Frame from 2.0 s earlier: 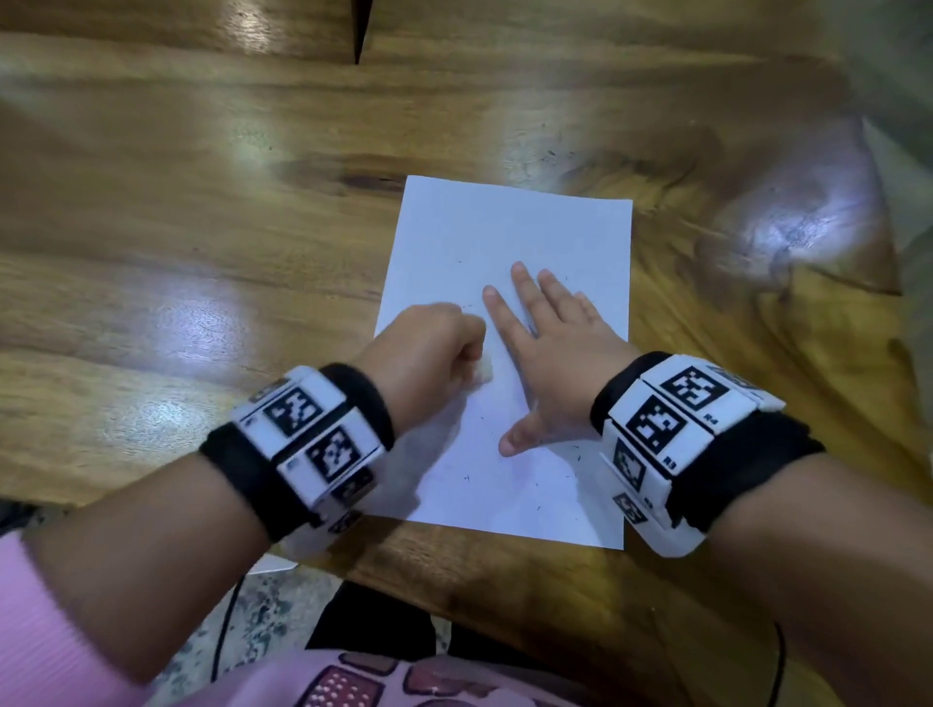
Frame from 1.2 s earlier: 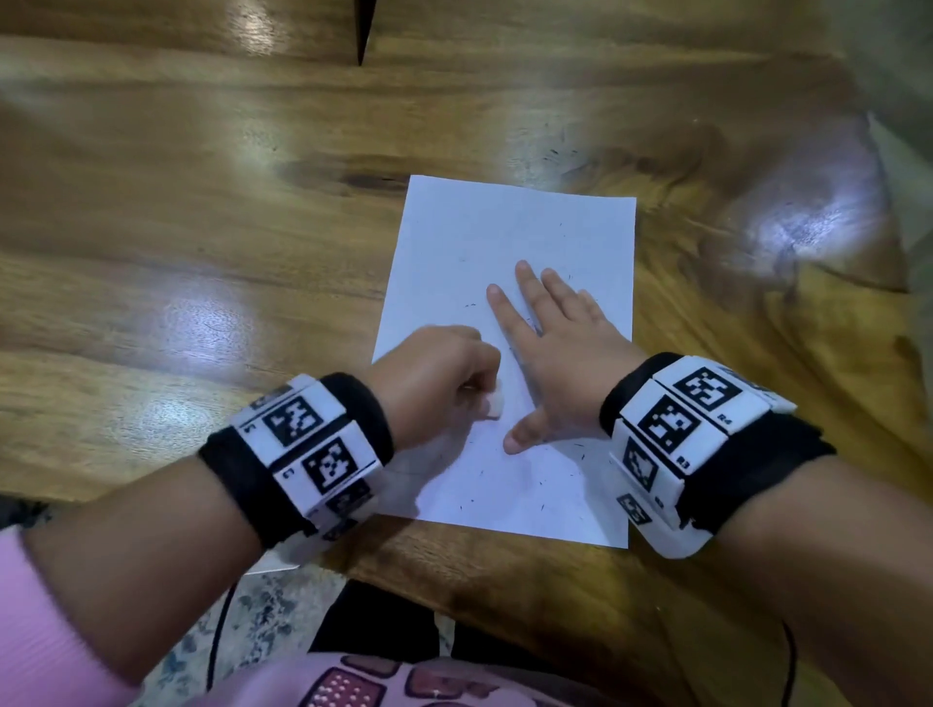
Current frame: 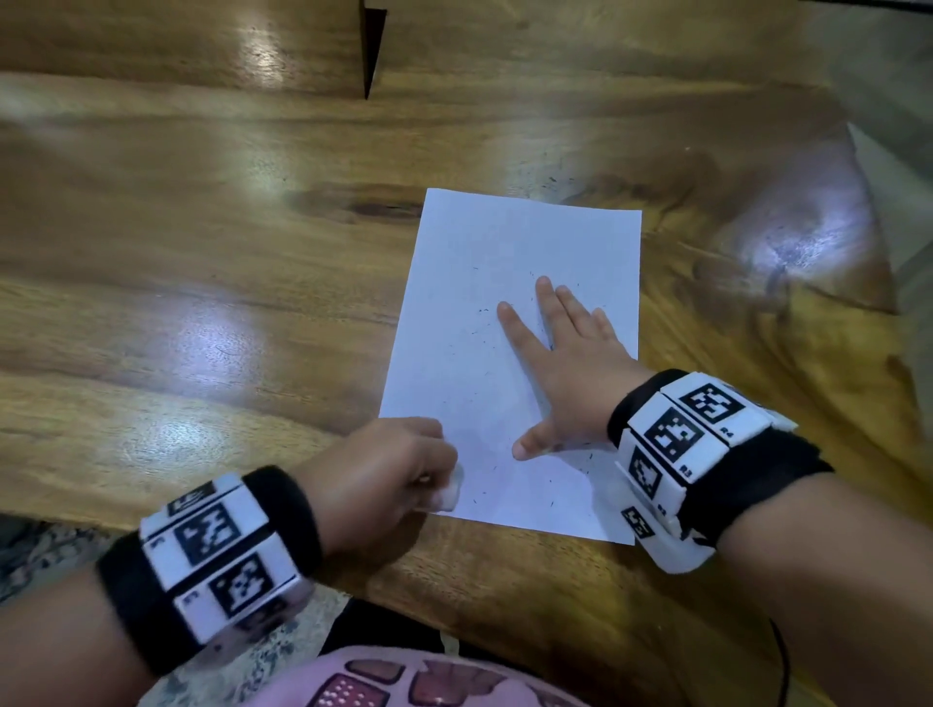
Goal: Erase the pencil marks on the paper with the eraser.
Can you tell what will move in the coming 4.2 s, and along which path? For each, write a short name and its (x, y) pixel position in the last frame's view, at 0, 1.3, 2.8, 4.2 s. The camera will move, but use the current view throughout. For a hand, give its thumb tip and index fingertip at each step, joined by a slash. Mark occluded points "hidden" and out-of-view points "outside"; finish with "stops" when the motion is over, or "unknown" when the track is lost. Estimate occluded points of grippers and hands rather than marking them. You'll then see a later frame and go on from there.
small white eraser: (446, 493) (442, 426) (452, 368) (458, 440)
left hand: (443, 488)/(427, 497) (454, 425)/(429, 422) (464, 366)/(445, 360) (470, 430)/(451, 438)
right hand: (509, 454)/(506, 299) (489, 457)/(480, 305) (489, 459)/(478, 309) (472, 478)/(472, 306)

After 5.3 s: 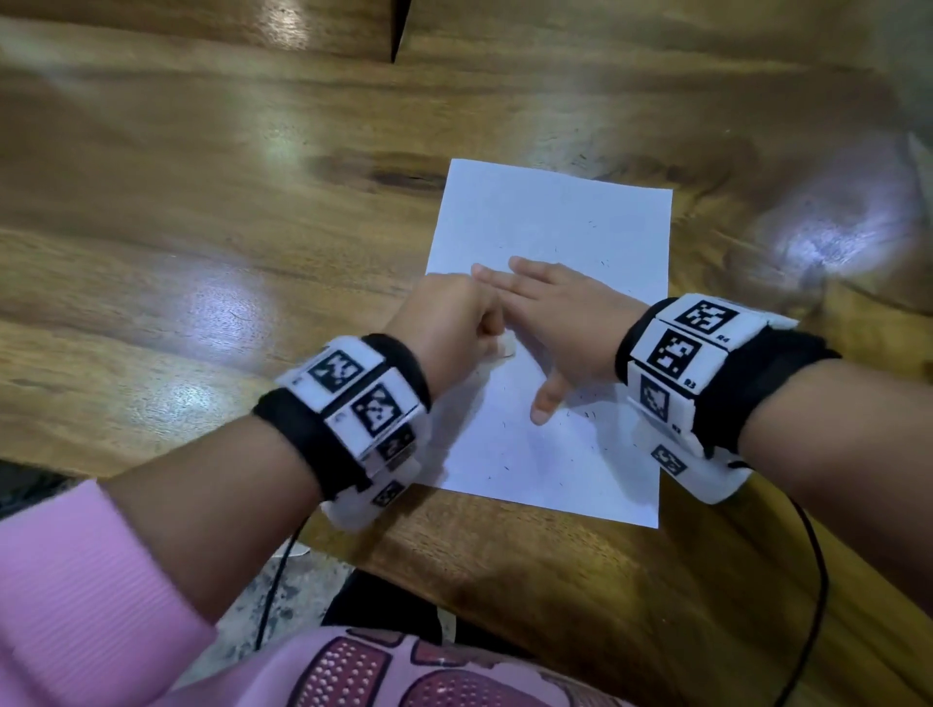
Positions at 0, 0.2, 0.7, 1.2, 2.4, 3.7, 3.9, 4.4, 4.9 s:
small white eraser: (500, 347) (481, 438) (432, 450) (435, 425) (442, 479) (462, 451) (482, 368) (499, 366) (485, 413)
left hand: (506, 338)/(496, 334) (488, 432)/(469, 442) (440, 449)/(415, 454) (438, 418)/(419, 422) (437, 479)/(420, 485) (452, 449)/(436, 455) (486, 371)/(474, 365) (505, 362)/(493, 359) (487, 409)/(477, 413)

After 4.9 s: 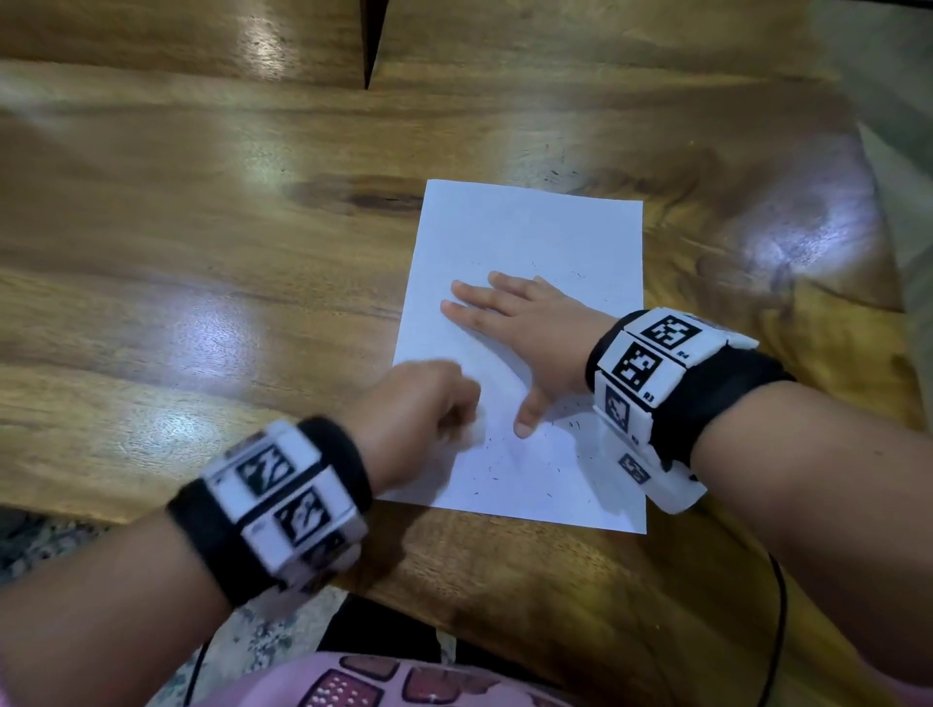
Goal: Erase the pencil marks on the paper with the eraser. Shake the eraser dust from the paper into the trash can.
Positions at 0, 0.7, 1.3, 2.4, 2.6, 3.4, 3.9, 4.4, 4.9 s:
white sheet of paper: (520, 347) (520, 347) (520, 347) (534, 399) (536, 405) (538, 408) (537, 411) (540, 425) (519, 425)
small white eraser: (471, 429) (480, 409) (444, 385) (377, 280) stops
left hand: (473, 424)/(462, 429) (479, 402)/(471, 406) (449, 380)/(444, 375) (437, 420)/(394, 389) (437, 430)/(385, 388) (432, 419)/(399, 388) (436, 418)/(390, 381) (427, 412)/(397, 378) (396, 406)/(386, 413)
right hand: (516, 431)/(443, 295) (514, 431)/(443, 295) (511, 445)/(451, 305) (571, 316)/(587, 301) (614, 326)/(686, 283) (591, 337)/(655, 329) (583, 336)/(648, 239) (594, 338)/(631, 261) (620, 296)/(635, 293)

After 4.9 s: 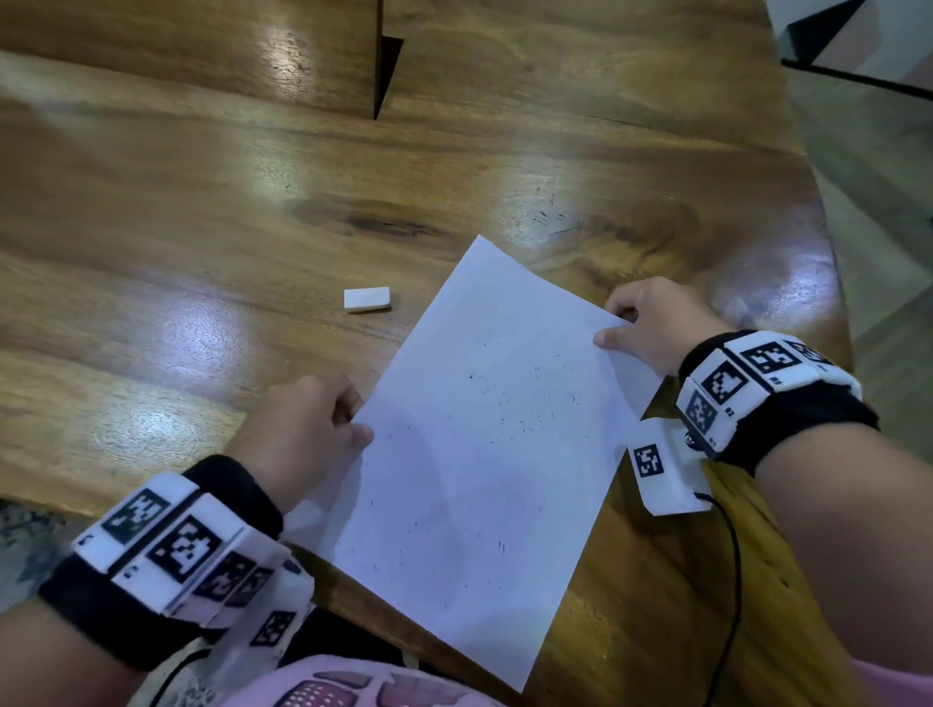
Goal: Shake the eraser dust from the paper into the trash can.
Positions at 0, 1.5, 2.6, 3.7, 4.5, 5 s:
white sheet of paper: (484, 449) outside (146, 661) (158, 617) (168, 611) (165, 618)
left hand: (373, 421)/(362, 427) outside outside (21, 679)/(31, 662) (23, 672)/(30, 656) (30, 675)/(36, 661)
right hand: (594, 335)/(608, 333) outside (235, 541)/(231, 536) (195, 577)/(211, 554) (208, 572)/(226, 540) (190, 601)/(210, 583)

